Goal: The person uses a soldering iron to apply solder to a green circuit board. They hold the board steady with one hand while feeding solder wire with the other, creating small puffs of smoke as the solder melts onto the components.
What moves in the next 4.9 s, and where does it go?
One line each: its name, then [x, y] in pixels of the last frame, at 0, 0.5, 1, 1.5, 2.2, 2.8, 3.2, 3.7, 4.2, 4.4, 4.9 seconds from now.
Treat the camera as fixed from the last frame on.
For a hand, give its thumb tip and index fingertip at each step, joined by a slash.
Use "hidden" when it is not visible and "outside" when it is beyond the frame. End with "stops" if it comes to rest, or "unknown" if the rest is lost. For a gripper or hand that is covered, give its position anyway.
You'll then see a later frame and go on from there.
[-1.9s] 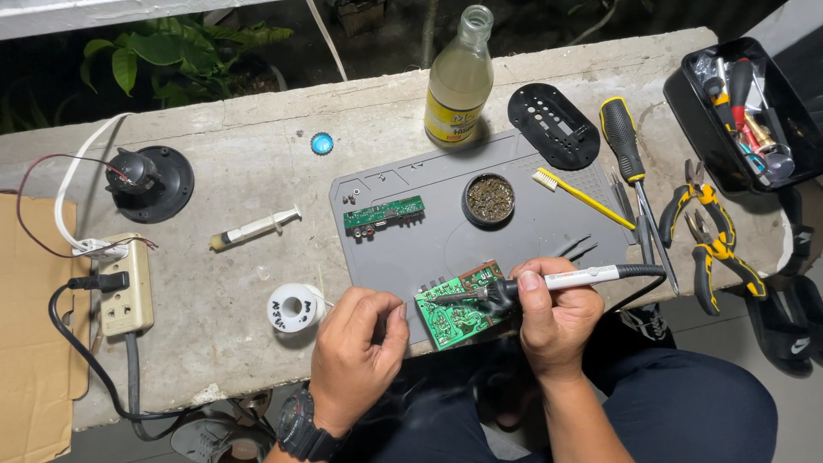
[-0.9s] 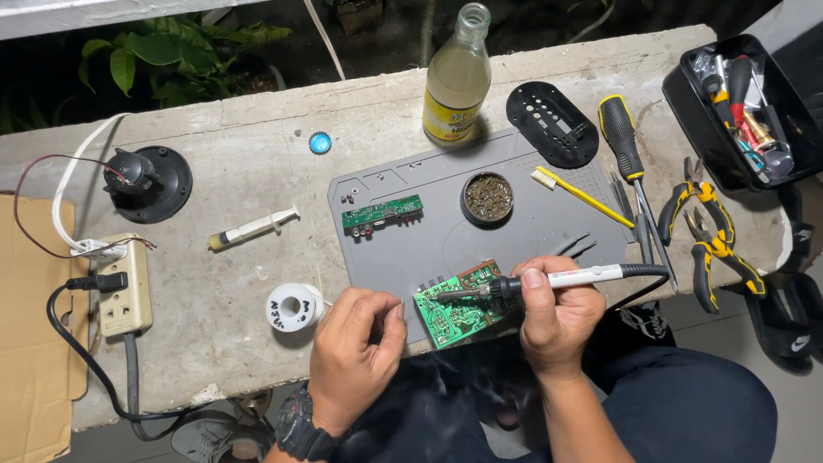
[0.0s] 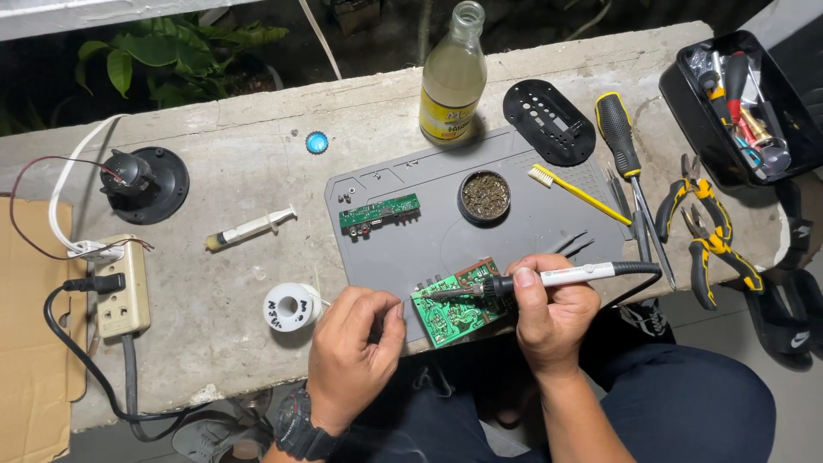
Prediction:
soldering iron with white handle: [540, 280] [541, 281] [539, 280] [539, 279] [576, 273] [568, 272] [563, 273] [561, 274] [560, 274] [560, 273] [569, 272]
left hand: [395, 306]/[394, 310] [396, 306]/[395, 310] [397, 308]/[396, 310] [388, 306]/[386, 301] stops
right hand: [525, 271]/[514, 274] [526, 273]/[514, 274] [524, 272]/[514, 274] [524, 271]/[513, 275] [575, 262]/[555, 267] [564, 261]/[548, 269] [560, 263]/[549, 267] [559, 263]/[548, 269] [560, 264]/[550, 267] [560, 264]/[548, 268] [572, 261]/[558, 268]

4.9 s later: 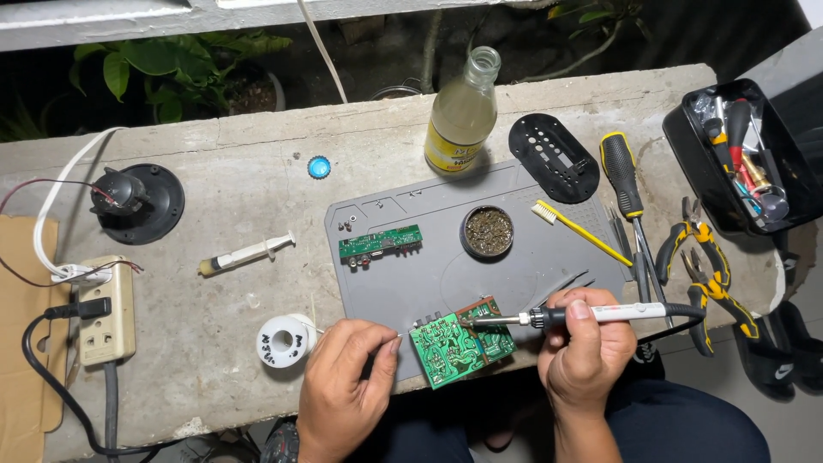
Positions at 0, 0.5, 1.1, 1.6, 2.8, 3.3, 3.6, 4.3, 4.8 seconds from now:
thin solder wire strand: [401, 334] [404, 337] [442, 321] [445, 322] [422, 319] [410, 326] [405, 329] [429, 333] [431, 331]
left hand: [393, 340]/[393, 336] [398, 341]/[396, 339] [432, 327]/[433, 327] [437, 325]/[436, 327] [411, 323]/[410, 318] [395, 330]/[395, 323] [393, 331]/[393, 337] [420, 336]/[415, 345] [421, 333]/[417, 340]

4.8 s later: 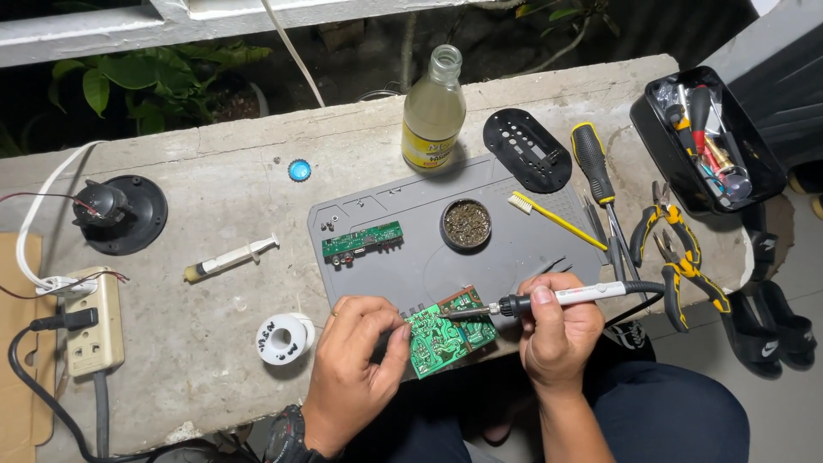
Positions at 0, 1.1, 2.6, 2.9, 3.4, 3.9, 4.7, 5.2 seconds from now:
thin solder wire strand: [413, 320] [411, 320] [421, 318] [422, 318] [413, 316] [408, 316] [377, 295] [379, 296]
left hand: [403, 323]/[400, 330] [404, 323]/[398, 324] [411, 322]/[407, 325] [412, 323]/[412, 323] [400, 319]/[400, 318] [398, 324]/[403, 317] [366, 304]/[371, 293] [432, 377]/[394, 314]

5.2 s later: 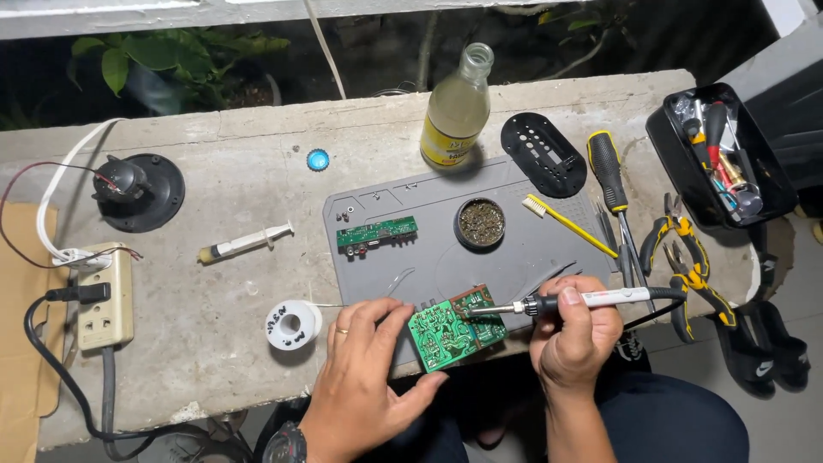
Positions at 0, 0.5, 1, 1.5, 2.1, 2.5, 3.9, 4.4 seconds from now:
soldering iron with white handle: [562, 301] [566, 305] [565, 306] [559, 305] [566, 303] [566, 307] [572, 302] [578, 304]
thin solder wire strand: [390, 288] [390, 288] [390, 288] [390, 288] [390, 288] [390, 288] [414, 293] [442, 310]
left hand: [441, 372]/[407, 308] [446, 371]/[415, 329] [451, 376]/[411, 329] [448, 371]/[408, 318] [442, 364]/[407, 313] [441, 363]/[407, 312] [403, 303]/[408, 291] [430, 325]/[434, 314]

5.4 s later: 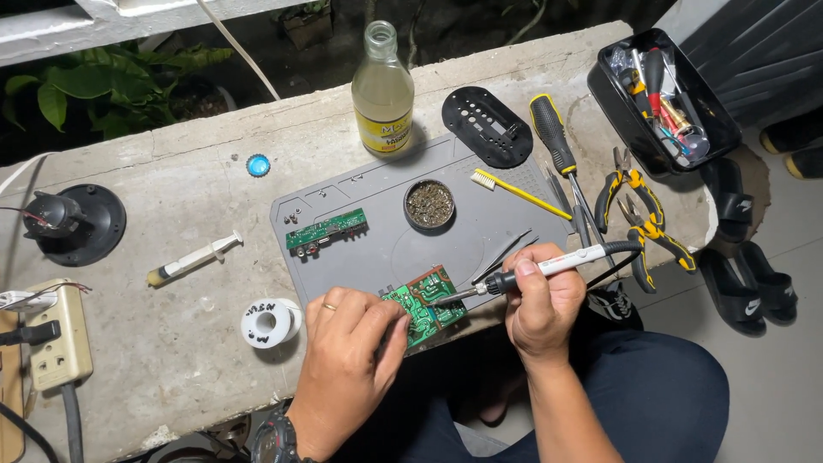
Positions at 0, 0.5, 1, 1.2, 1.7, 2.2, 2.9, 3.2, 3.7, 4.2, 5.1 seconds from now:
thin solder wire strand: [410, 314] [412, 314] [405, 310] [399, 311] [386, 314] [398, 316] [422, 311] stops
left hand: [404, 319]/[400, 318] [404, 319]/[400, 318] [396, 313]/[392, 314] [388, 315]/[386, 305] [370, 317]/[371, 317] [391, 321]/[389, 324] [409, 315]/[408, 311] stops

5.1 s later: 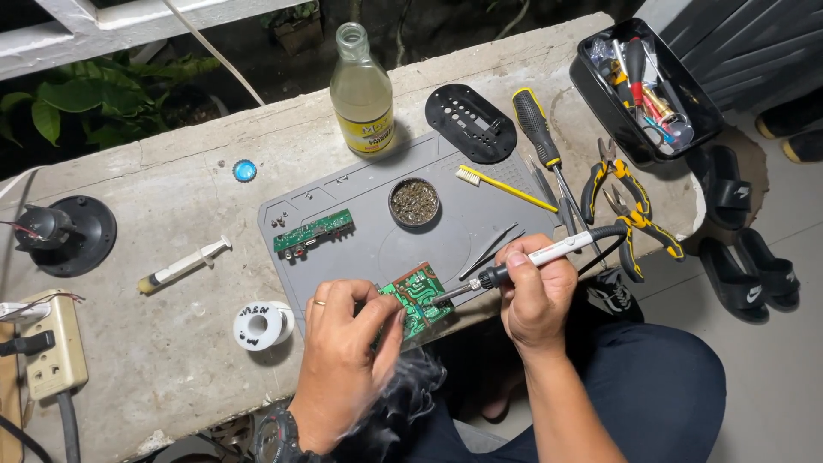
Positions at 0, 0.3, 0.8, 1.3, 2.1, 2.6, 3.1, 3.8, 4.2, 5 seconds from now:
thin solder wire strand: [410, 307] [410, 306] [411, 306] [410, 304] [409, 303] [409, 302] [368, 302] [407, 290] stops
left hand: [398, 312]/[397, 307] [398, 310]/[395, 308] [399, 310]/[396, 307] [398, 309]/[396, 306] [397, 309]/[396, 305] [397, 306]/[396, 302] [356, 305]/[358, 301] [394, 303]/[401, 290] [387, 310]/[395, 297] [392, 307]/[398, 297]

